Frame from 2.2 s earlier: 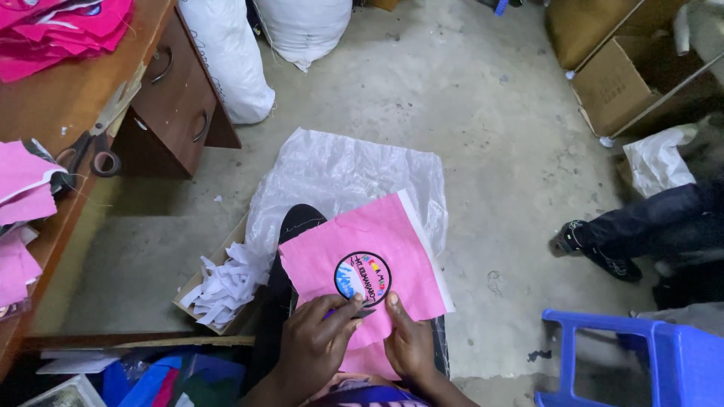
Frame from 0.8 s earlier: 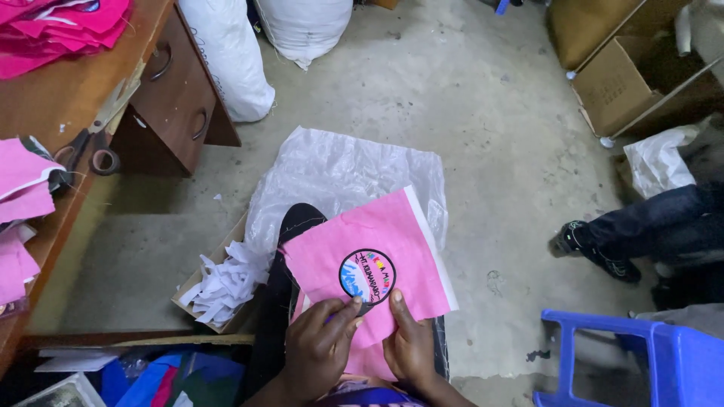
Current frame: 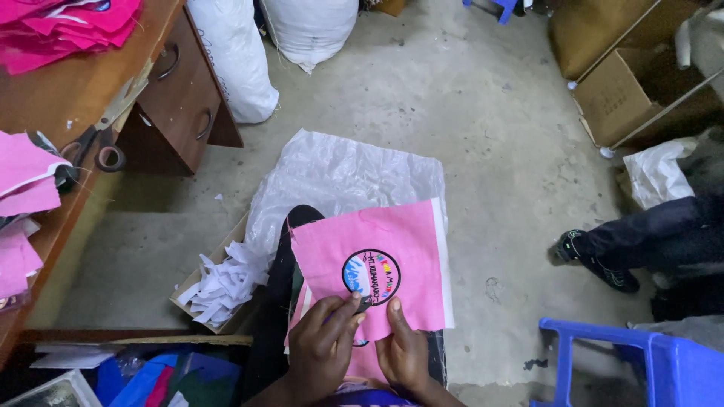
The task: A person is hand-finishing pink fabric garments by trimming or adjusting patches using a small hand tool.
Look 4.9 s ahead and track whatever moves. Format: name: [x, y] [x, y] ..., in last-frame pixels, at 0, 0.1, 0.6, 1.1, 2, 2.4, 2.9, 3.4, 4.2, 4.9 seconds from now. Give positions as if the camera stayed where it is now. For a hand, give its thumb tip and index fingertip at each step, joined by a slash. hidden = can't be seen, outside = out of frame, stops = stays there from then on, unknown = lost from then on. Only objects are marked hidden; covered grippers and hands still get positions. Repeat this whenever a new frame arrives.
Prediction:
right hand: [386, 323]/[391, 297] [392, 309]/[376, 293] [388, 313]/[375, 294] [394, 304]/[367, 296] [383, 323]/[399, 301] [387, 326]/[400, 301] [386, 325]/[395, 302] [385, 324]/[392, 302] [388, 326]/[399, 304] [382, 333]/[403, 309]

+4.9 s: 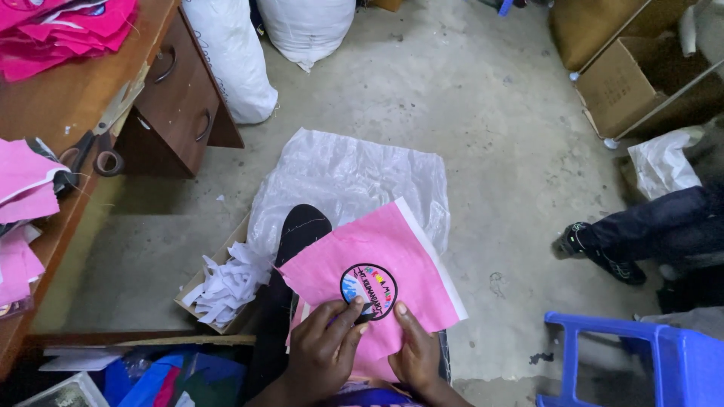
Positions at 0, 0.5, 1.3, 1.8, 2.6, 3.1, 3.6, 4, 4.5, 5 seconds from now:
right hand: [383, 331]/[402, 307] [391, 329]/[396, 306] [390, 327]/[396, 308] [390, 331]/[402, 309] [390, 331]/[405, 311] [404, 314]/[393, 302] [379, 337]/[404, 307] [384, 326]/[397, 301] [406, 306]/[387, 292] [406, 312]/[390, 298]

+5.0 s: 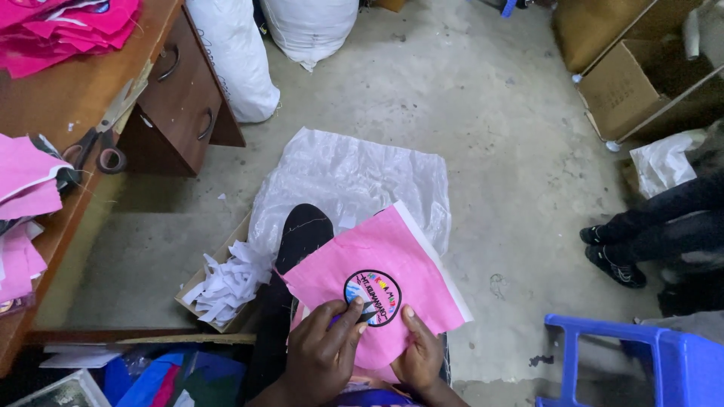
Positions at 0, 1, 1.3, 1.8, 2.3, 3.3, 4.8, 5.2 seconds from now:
right hand: [408, 312]/[392, 297] [407, 310]/[390, 298] [406, 311]/[393, 299] [408, 308]/[392, 297] [409, 309]/[386, 290] [407, 307]/[383, 287] [408, 306]/[380, 292] [404, 307]/[376, 289]

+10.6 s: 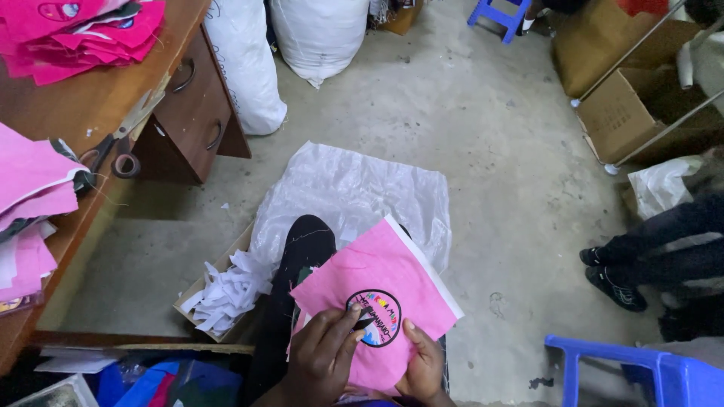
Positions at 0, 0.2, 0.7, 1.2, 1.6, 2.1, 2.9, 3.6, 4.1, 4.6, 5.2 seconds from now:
pink fabric piece with round embroidered patch: [374, 304] [375, 305] [378, 304] [376, 305] [373, 307] [366, 308] [369, 305] [365, 312] [356, 315] [344, 321] [341, 316]
small black thread snips: [360, 322] [364, 323] [366, 321] [361, 321] [360, 321] [357, 331] [320, 296] [360, 334] [357, 321] [363, 318] [374, 336]
left hand: [360, 327]/[357, 306] [361, 329]/[361, 305] [361, 327]/[363, 303] [355, 331]/[361, 303] [364, 328]/[356, 301] [334, 322]/[357, 311] [312, 293]/[320, 273] [357, 320]/[371, 297] [367, 324]/[386, 312] [357, 321]/[389, 291] [381, 345]/[402, 337]
right hand: [407, 322]/[380, 304] [408, 321]/[377, 302] [411, 319]/[378, 301] [410, 321]/[377, 302] [406, 321]/[376, 304] [397, 338]/[387, 328] [402, 312]/[385, 309] [391, 332]/[380, 324] unknown

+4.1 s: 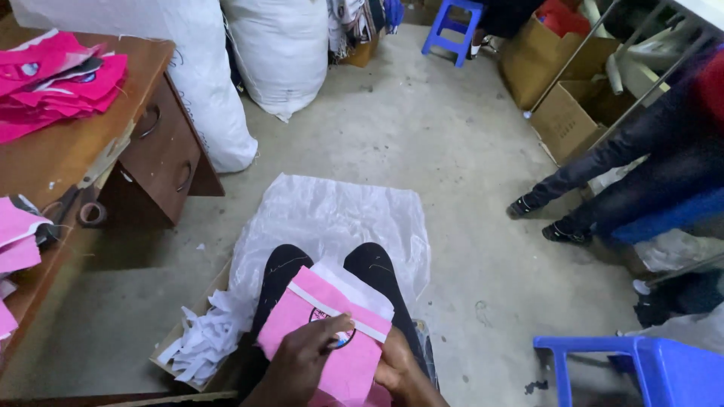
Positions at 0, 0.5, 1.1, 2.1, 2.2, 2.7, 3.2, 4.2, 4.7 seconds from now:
pink fabric piece with round embroidered patch: [333, 340] [319, 345] [318, 341] [349, 325] [348, 326] [347, 328] [345, 331] [349, 320] [347, 320]
small black thread snips: [330, 343] [338, 340] [348, 356] [332, 332] [336, 335] [326, 334] [333, 335] [343, 335] [341, 334]
left hand: [340, 345]/[358, 331] [332, 344]/[361, 310] [355, 364]/[376, 354] [333, 342]/[329, 317] [332, 346]/[332, 321] [325, 343]/[321, 320] [329, 342]/[328, 320] [342, 344]/[338, 316] [339, 343]/[336, 315]

